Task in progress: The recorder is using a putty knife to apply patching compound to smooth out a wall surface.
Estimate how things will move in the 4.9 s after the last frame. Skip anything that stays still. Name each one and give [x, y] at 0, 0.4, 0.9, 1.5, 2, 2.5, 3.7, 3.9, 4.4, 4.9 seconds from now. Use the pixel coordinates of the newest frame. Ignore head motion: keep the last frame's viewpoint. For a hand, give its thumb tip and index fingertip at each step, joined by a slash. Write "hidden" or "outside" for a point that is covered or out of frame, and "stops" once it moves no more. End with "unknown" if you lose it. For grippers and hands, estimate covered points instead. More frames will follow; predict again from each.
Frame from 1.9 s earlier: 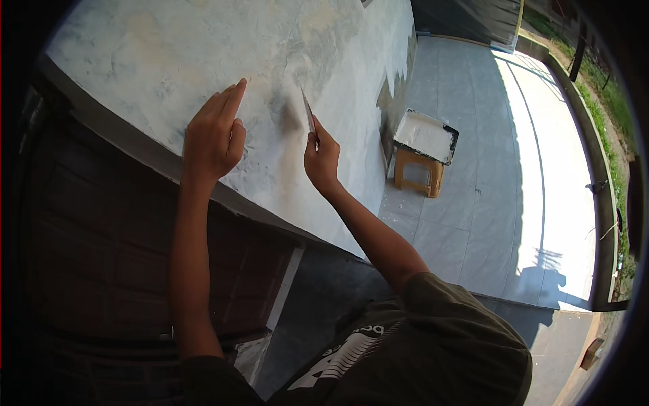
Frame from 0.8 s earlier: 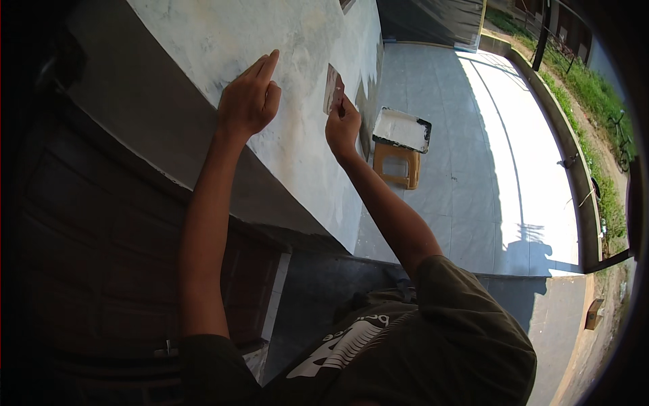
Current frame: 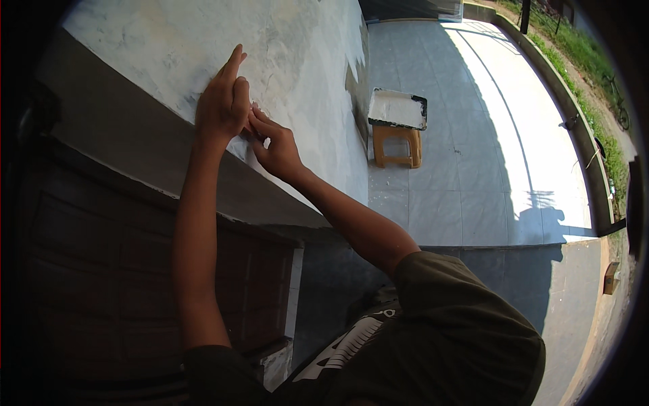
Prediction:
red-handled putty knife: [250, 117] [299, 87] [320, 154] [406, 110] [449, 105] [451, 102] [412, 96] [410, 104] [393, 121] [389, 125]
left hand: [238, 80]/[237, 50] [234, 82]/[236, 51] [249, 83]/[246, 55] [301, 81]/[282, 56] [396, 109]/[376, 90] [418, 105]/[402, 96] [397, 119]/[386, 120] [404, 123]/[393, 127] [394, 131]/[383, 135] [389, 127]/[377, 130]
right hand: [258, 142]/[248, 113] [300, 104]/[297, 92] [332, 172]/[329, 156] [415, 121]/[413, 111] [457, 111]/[455, 106] [459, 104]/[458, 99] [415, 93]/[414, 93] [412, 101]/[409, 100] [396, 118]/[392, 117] [392, 122]/[388, 121]

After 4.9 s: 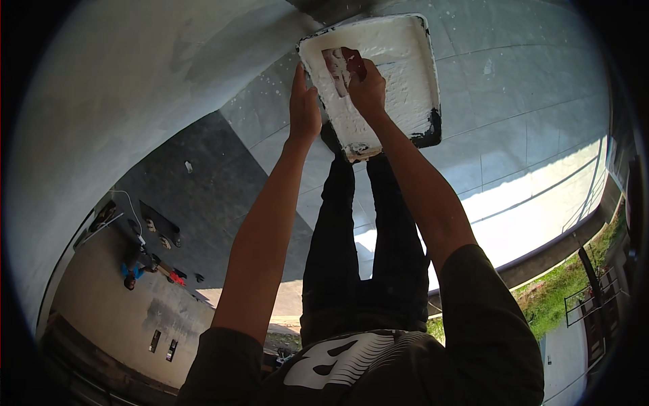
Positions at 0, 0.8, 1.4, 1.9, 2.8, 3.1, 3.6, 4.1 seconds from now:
red-handled putty knife: [344, 69] [350, 69] [336, 66] [337, 66] [345, 76] [358, 76] [366, 78] [388, 84]
left hand: [312, 89]/[302, 63] [314, 95]/[303, 67] [312, 93]/[302, 68] [311, 93]/[301, 69] [307, 91]/[299, 69] [307, 91]/[300, 70] [310, 96]/[301, 74] [309, 110]/[291, 65]
right hand: [352, 72]/[353, 62] [359, 73]/[361, 63] [342, 71]/[344, 59] [343, 70]/[345, 59] [351, 79]/[351, 71] [365, 82]/[367, 71] [372, 86]/[375, 75] [395, 91]/[396, 82]

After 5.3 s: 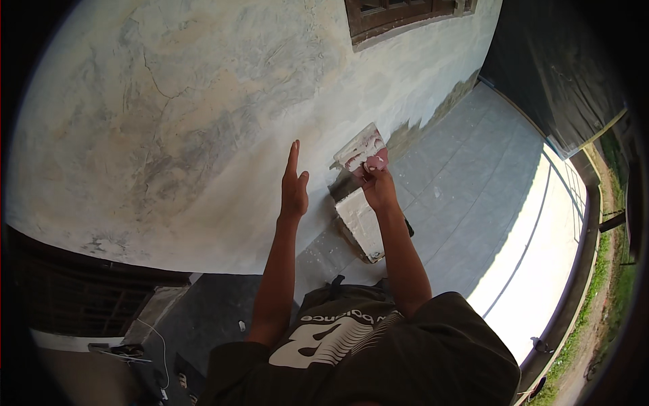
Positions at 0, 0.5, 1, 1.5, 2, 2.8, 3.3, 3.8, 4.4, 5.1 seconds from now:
red-handled putty knife: [362, 152] [359, 127] [324, 74] [347, 90] [315, 131] [312, 97] [323, 70] [325, 105] [303, 97] [293, 120]
left hand: [306, 178]/[295, 142] [293, 170]/[285, 132] [290, 160]/[282, 124] [288, 144]/[282, 108] [295, 138]/[289, 103] [296, 126]/[295, 92] [305, 132]/[297, 97] [298, 132]/[287, 97] [289, 128]/[283, 97] [278, 131]/[271, 99]
right hand: [367, 166]/[368, 153] [359, 139]/[363, 129] [330, 88]/[327, 71] [340, 104]/[345, 93] [321, 147]/[321, 129] [316, 114]/[318, 93] [319, 89]/[325, 64] [326, 125]/[330, 105] [307, 115]/[308, 93] [300, 136]/[300, 115]

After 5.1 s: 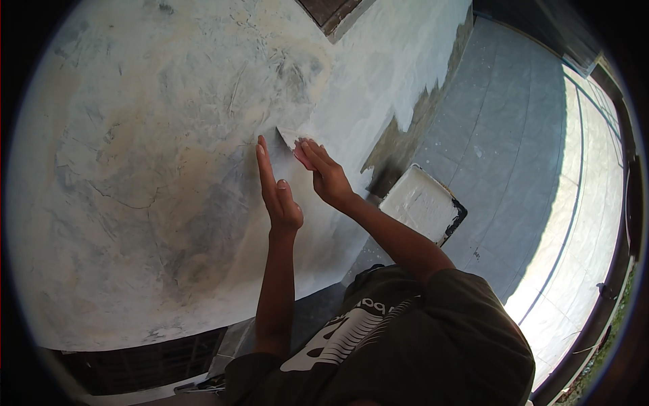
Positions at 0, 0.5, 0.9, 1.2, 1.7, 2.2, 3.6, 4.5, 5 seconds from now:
red-handled putty knife: [298, 146] [336, 84] [312, 91] [331, 118] [313, 155] [337, 75] [349, 144] [309, 155] [331, 70]
right hand: [314, 160]/[304, 138] [342, 107]/[340, 83] [329, 112]/[316, 87] [341, 132]/[331, 110] [330, 168]/[319, 147] [343, 96]/[338, 73] [364, 161]/[353, 141] [323, 172]/[311, 151] [332, 89]/[333, 68]

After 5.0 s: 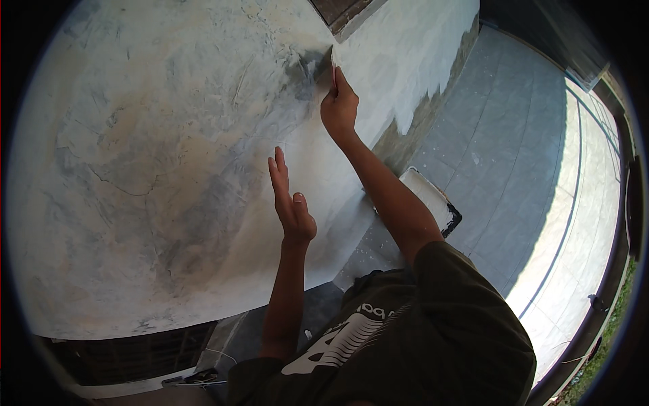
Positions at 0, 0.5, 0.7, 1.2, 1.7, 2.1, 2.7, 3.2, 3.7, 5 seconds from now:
red-handled putty knife: [334, 70] [332, 92] [304, 71] [335, 139] [341, 91] [304, 74] [337, 106] [305, 172] [311, 67] [291, 153]
right hand: [333, 89]/[336, 68] [333, 120]/[331, 96] [313, 99]/[303, 72] [345, 158]/[338, 137] [345, 108]/[345, 90] [304, 103]/[302, 70] [331, 123]/[331, 106] [318, 188]/[310, 168] [318, 96]/[315, 64] [308, 168]/[298, 147]

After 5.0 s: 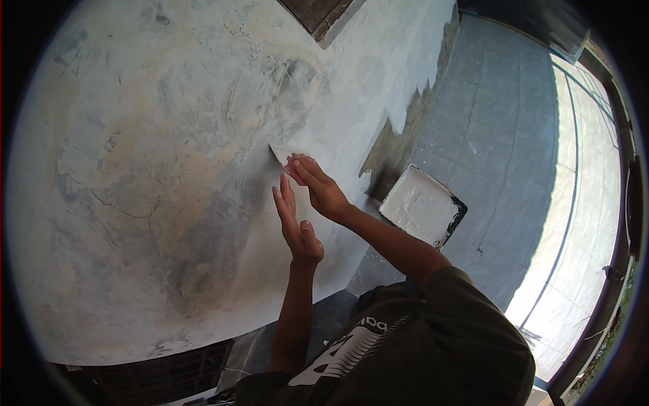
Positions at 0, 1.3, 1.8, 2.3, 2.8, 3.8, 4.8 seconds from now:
red-handled putty knife: [290, 162] [295, 80] [323, 128] [290, 134] [306, 88] [298, 124] [319, 162]
left hand: [303, 220]/[273, 184] [310, 228]/[277, 191] [299, 226]/[264, 193] [295, 203]/[261, 167] [294, 210]/[264, 174] [292, 218]/[261, 182] [295, 225]/[259, 189]
right hand: [309, 176]/[296, 156] [300, 107]/[292, 80] [332, 149]/[326, 126] [299, 157]/[288, 135] [307, 123]/[305, 93] [301, 152]/[295, 125] [326, 182]/[323, 158]

